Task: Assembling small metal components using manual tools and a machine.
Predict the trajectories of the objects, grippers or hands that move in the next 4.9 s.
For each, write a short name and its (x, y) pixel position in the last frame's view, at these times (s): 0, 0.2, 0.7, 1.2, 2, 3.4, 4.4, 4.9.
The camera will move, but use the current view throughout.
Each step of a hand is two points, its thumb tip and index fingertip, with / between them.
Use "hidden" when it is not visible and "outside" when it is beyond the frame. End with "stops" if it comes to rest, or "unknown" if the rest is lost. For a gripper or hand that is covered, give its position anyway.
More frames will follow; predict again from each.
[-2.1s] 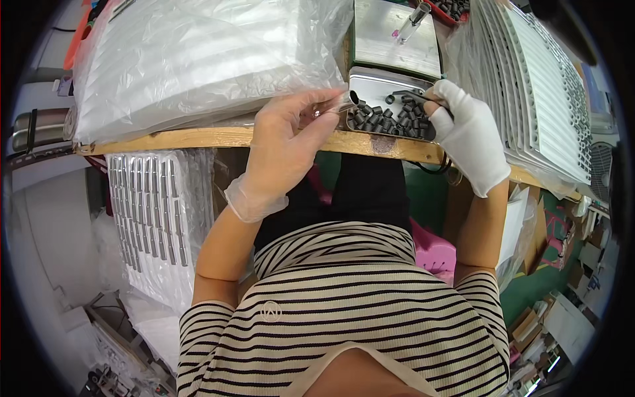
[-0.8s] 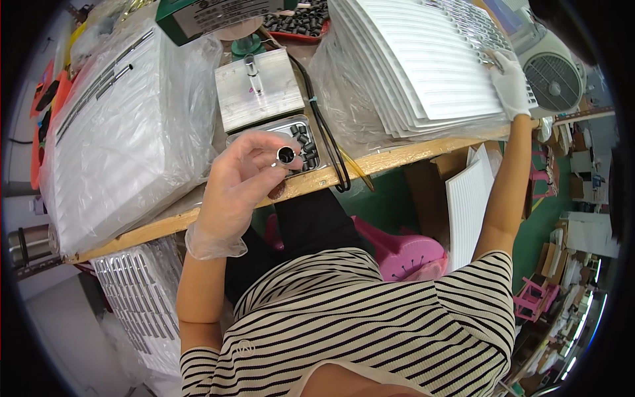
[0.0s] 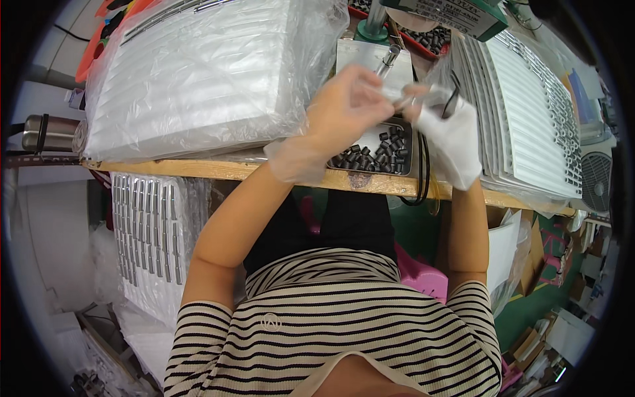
curved metal tweezers: (451, 99) (409, 54) (446, 129) (402, 137) (411, 133) (571, 150) (401, 34) (441, 125)
shiny silver tube: (388, 62) (374, 58) (391, 160) (367, 151) (332, 139) (352, 137) (360, 33) (364, 147)
shiny silver tube: (395, 96) (393, 61) (385, 62) (385, 62) (385, 62) (385, 62) (371, 57) (392, 166)
shiny silver tube: hidden hidden hidden hidden (354, 135) (389, 142) (390, 57) (384, 59)
left hand: (390, 111)/(384, 83) (382, 72)/(381, 50) (385, 186)/(393, 171) outside (336, 151)/(342, 135) (377, 144)/(391, 129) (372, 49)/(368, 39) (390, 186)/(400, 181)
right hand: (406, 106)/(406, 93) (393, 64)/(404, 59) (407, 146)/(395, 137) (413, 141)/(414, 136) (421, 149)/(421, 139) (564, 142)/(570, 132) (388, 54)/(398, 56) (415, 146)/(399, 136)

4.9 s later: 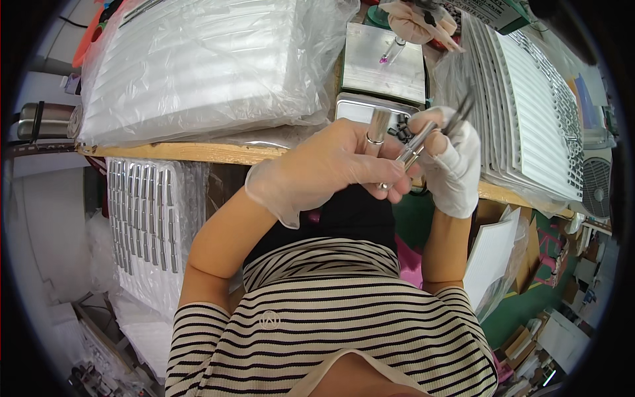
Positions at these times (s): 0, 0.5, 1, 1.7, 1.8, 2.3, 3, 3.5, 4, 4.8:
curved metal tweezers: (456, 116) (504, 138) (431, 137) (416, 131) (408, 130) (404, 134) (567, 140) (463, 170) (430, 45) (484, 146)
shiny silver tube: (376, 133) (409, 150) (340, 141) (235, 137) (267, 175) (316, 150) (334, 132) (367, 169) (388, 42) (379, 131)
shiny silver tube: (409, 154) (436, 98) (372, 82) (279, 72) (299, 122) (322, 127) (358, 111) (388, 144) (399, 36) (403, 131)
shiny silver tube: (393, 51) (393, 51) (393, 51) (393, 51) (393, 51) (393, 51) (393, 51) (393, 51) (402, 82) (418, 191)
shiny silver tube: hidden hidden hidden (338, 86) (346, 136) (343, 128) (389, 129) (409, 131) (408, 52) (396, 46)
left hand: (401, 176)/(410, 171) (379, 93)/(390, 86) outside (314, 127)/(323, 84) (334, 164)/(337, 129) (311, 147)/(338, 120) (380, 135)/(389, 116) (379, 136)/(402, 118) (391, 49)/(385, 34) (423, 185)/(419, 173)
right hand: (431, 135)/(411, 124) (426, 109)/(450, 116) (438, 144)/(440, 137) (424, 138)/(430, 134) (419, 139)/(425, 135) (420, 140)/(421, 139) (565, 140)/(570, 135) (436, 156)/(442, 144) (411, 51)/(415, 52) (486, 166)/(432, 151)

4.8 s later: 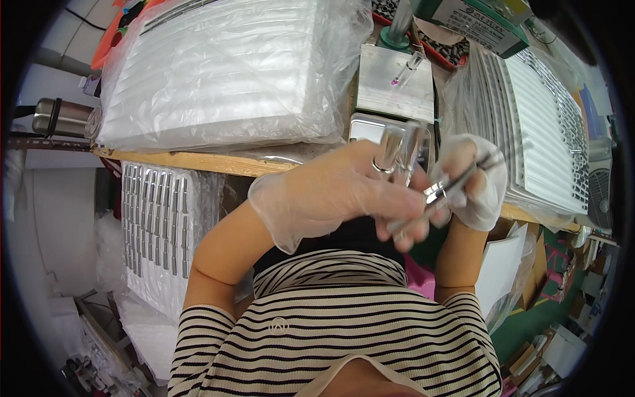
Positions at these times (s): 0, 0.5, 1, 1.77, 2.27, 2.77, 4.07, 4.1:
curved metal tweezers: (483, 164) (436, 129) (418, 154) (445, 167) (536, 150) (570, 143) (443, 64) (441, 63)
shiny silver tube: (387, 151) hidden hidden (308, 149) (331, 126) (332, 122) (395, 62) (397, 60)
shiny silver tube: (409, 152) hidden hidden (306, 129) (350, 129) (352, 126) (405, 56) (407, 55)
shiny silver tube: (419, 206) hidden hidden (328, 142) (359, 142) (363, 140) hidden hidden
shiny silver tube: hidden hidden hidden (379, 158) (397, 157) (399, 147) (424, 68) (423, 63)
left hand: (427, 201)/(424, 190) outside outside (357, 165)/(357, 146) (376, 161)/(369, 148) (381, 157)/(379, 137) (399, 77)/(388, 58) (400, 77)/(389, 57)
right hand: (484, 183)/(436, 169) (436, 136)/(439, 124) (432, 165)/(434, 159) (453, 175)/(454, 165) (499, 175)/(500, 149) (569, 146)/(571, 135) (420, 71)/(428, 68) (417, 65)/(423, 63)

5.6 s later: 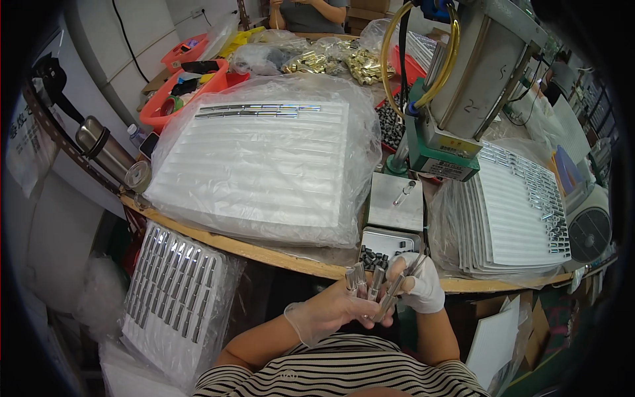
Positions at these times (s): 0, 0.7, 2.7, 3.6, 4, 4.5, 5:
curved metal tweezers: (415, 266) (420, 243) (488, 236) (495, 250) (491, 247) (483, 251) (428, 231)
shiny silver tube: (376, 283) (364, 266) hidden hidden hidden hidden hidden
shiny silver tube: (393, 293) (372, 269) hidden hidden hidden hidden hidden
left hand: (380, 307)/(391, 295) (367, 282)/(376, 268) (358, 318)/(359, 304) (178, 336)/(154, 320) (158, 333)/(144, 322) (163, 335)/(143, 323) (269, 116)/(271, 109)
right hand: (408, 286)/(386, 283) (417, 246)/(409, 240) (499, 243)/(486, 219) (503, 258)/(495, 232) (500, 253)/(490, 231) (484, 251)/(473, 233) (430, 244)/(431, 231)

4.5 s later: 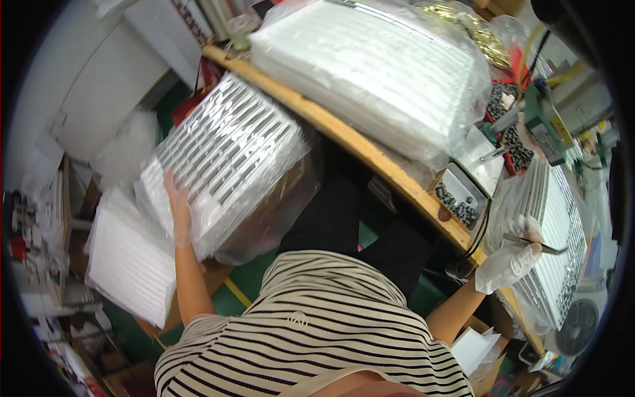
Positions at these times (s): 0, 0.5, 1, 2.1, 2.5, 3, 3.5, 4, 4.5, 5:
curved metal tweezers: (534, 244) (502, 198) (476, 216) (473, 232) (574, 281) (536, 225) (511, 178) (503, 189) (522, 229) (482, 209)
shiny silver tube: (492, 155) (492, 155) (492, 155) (492, 155) (492, 155) (492, 155) (492, 155) (469, 191) (482, 239) (463, 221)
shiny silver tube: hidden hidden hidden (467, 218) (496, 197) (493, 195) (513, 171) (496, 154) stops
left hand: (187, 186)/(172, 168) (407, 31)/(410, 27) (412, 30)/(417, 33) (455, 221)/(463, 221) (480, 206)/(491, 201) (478, 204)/(486, 192) (488, 163)/(492, 144) (468, 196)/(472, 200) (475, 244)/(478, 247) (433, 35)/(436, 33)
right hand: (536, 243)/(532, 225) (500, 210)/(503, 201) (481, 226)/(484, 218) (483, 245)/(487, 234) (573, 269)/(571, 284) (535, 222)/(535, 215) (499, 175)/(503, 173) (486, 185)/(488, 184) (508, 232)/(491, 221) (485, 217)/(489, 210)

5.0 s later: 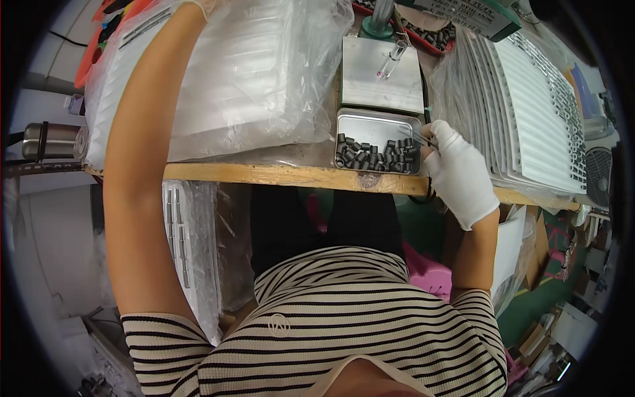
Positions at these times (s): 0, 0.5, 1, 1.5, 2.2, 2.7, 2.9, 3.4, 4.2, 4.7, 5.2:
curved metal tweezers: (421, 138) (409, 150) (405, 139) (405, 141) (434, 167) (564, 126) (567, 120) (553, 156) (435, 62) (461, 120) hidden
shiny silver tube: (366, 242) (320, 235) (276, 228) (290, 208) (345, 186) (327, 145) (329, 151) (341, 163) (394, 62) (352, 142) (341, 144)
shiny silver tube: (392, 60) (392, 60) (392, 60) (392, 60) (392, 60) (392, 60) (392, 60) (392, 60) (398, 117) (399, 158) (369, 140)
shiny silver tube: hidden hidden (337, 190) (333, 185) (404, 169) (390, 139) (400, 153) (413, 150) (417, 63) (394, 44) (380, 38)
small black plastic insert: hidden hidden hidden (388, 147) (415, 166) hidden hidden hidden hidden hidden hidden
left hand: outside outside (320, 194)/(331, 157) (329, 195)/(334, 166) (385, 180)/(393, 154) (377, 150)/(389, 126) (383, 151)/(400, 128) (392, 156)/(409, 129) (391, 67)/(385, 47) (387, 158)/(398, 151) (375, 163)/(386, 151)
right hand: (429, 147)/(431, 135) (422, 157)/(423, 146) (420, 146)/(422, 138) (424, 142)/(423, 138) (437, 177)/(437, 164) (568, 131)/(567, 118) (565, 124)/(566, 112) (518, 145)/(523, 125) (405, 71)/(413, 66) (430, 115)/(419, 107) (378, 52)/(398, 49)

